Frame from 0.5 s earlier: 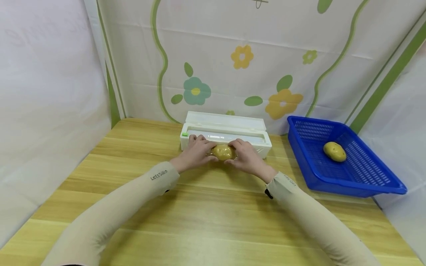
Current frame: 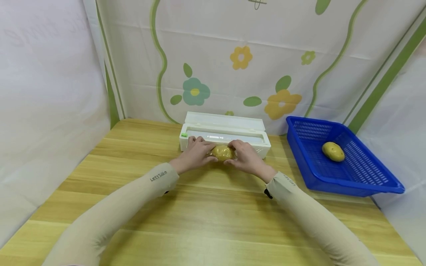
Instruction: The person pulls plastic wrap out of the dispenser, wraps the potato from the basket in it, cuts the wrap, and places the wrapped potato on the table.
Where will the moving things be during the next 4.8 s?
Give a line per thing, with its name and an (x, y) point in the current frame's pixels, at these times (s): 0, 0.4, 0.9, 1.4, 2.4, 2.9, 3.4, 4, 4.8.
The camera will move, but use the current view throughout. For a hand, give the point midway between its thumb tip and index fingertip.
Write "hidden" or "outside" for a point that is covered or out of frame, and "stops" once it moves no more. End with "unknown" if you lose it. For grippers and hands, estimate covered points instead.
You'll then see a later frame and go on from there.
clear plastic wrap sheet: (222, 149) (223, 151) (223, 152) (224, 151) (221, 152) (221, 152) (219, 151) (217, 154) (216, 157)

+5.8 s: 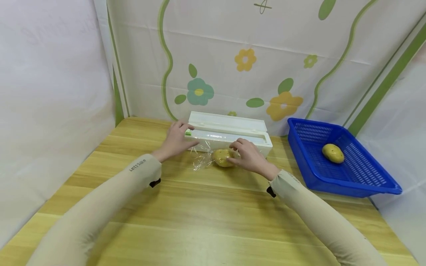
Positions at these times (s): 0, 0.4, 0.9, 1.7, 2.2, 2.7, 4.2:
right hand: (228, 155) (221, 147) (209, 137) (186, 134) (188, 134) (192, 135) (197, 137)

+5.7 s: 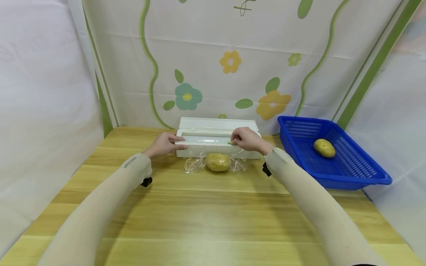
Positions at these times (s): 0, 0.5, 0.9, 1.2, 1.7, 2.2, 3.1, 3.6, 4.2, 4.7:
green slide cutter: (230, 143) (237, 143) (240, 144) (242, 144) (244, 144) (250, 144) (261, 143) hidden hidden hidden
right hand: (231, 143) (239, 144) (244, 144) stops

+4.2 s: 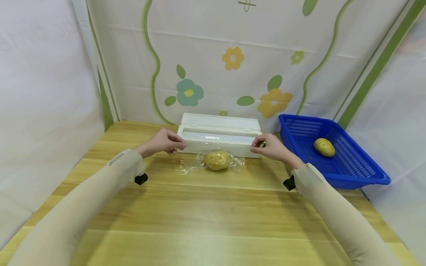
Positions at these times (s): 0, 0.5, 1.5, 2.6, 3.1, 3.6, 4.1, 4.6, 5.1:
clear plastic wrap sheet: (217, 156) (216, 158) (215, 161) (216, 162) (217, 163) (217, 160) (218, 161) (218, 161) (222, 163)
left hand: (184, 146) (183, 146) (185, 140) (185, 153) (186, 155) (185, 154) (189, 160) (189, 157) (210, 161)
right hand: (253, 150) (253, 150) (245, 175) (250, 181) (251, 181) (251, 174) (247, 176) (243, 164) (230, 153)

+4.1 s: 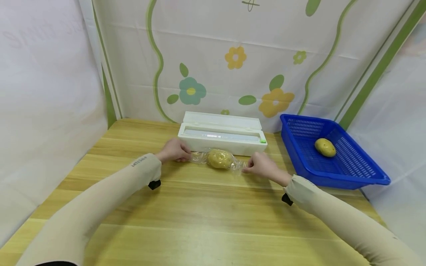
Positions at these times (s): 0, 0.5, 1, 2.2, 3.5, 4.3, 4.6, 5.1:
yellow potato: (220, 159) (220, 159) (220, 159) (221, 167) stops
clear plastic wrap sheet: (219, 160) (219, 160) (223, 161) (220, 176) stops
left hand: (190, 158) (191, 155) (211, 159) (220, 160) (208, 187) (212, 184) (211, 189) (209, 184)
right hand: (248, 174) (244, 163) (231, 152) (226, 173) (233, 189) (226, 192) (226, 195) (225, 189)

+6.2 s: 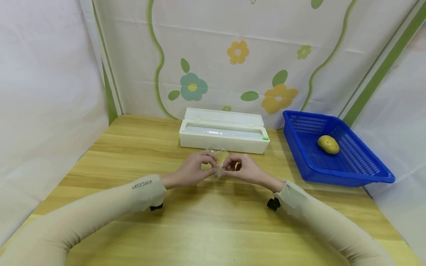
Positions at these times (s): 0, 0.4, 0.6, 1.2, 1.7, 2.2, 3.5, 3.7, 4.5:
left hand: (217, 172) (220, 165) (221, 164) (221, 166) (222, 165) (224, 161) (218, 166) (218, 166) (218, 161)
right hand: (223, 172) (223, 167) (225, 165) (226, 161) (227, 160) (226, 158) (224, 165) stops

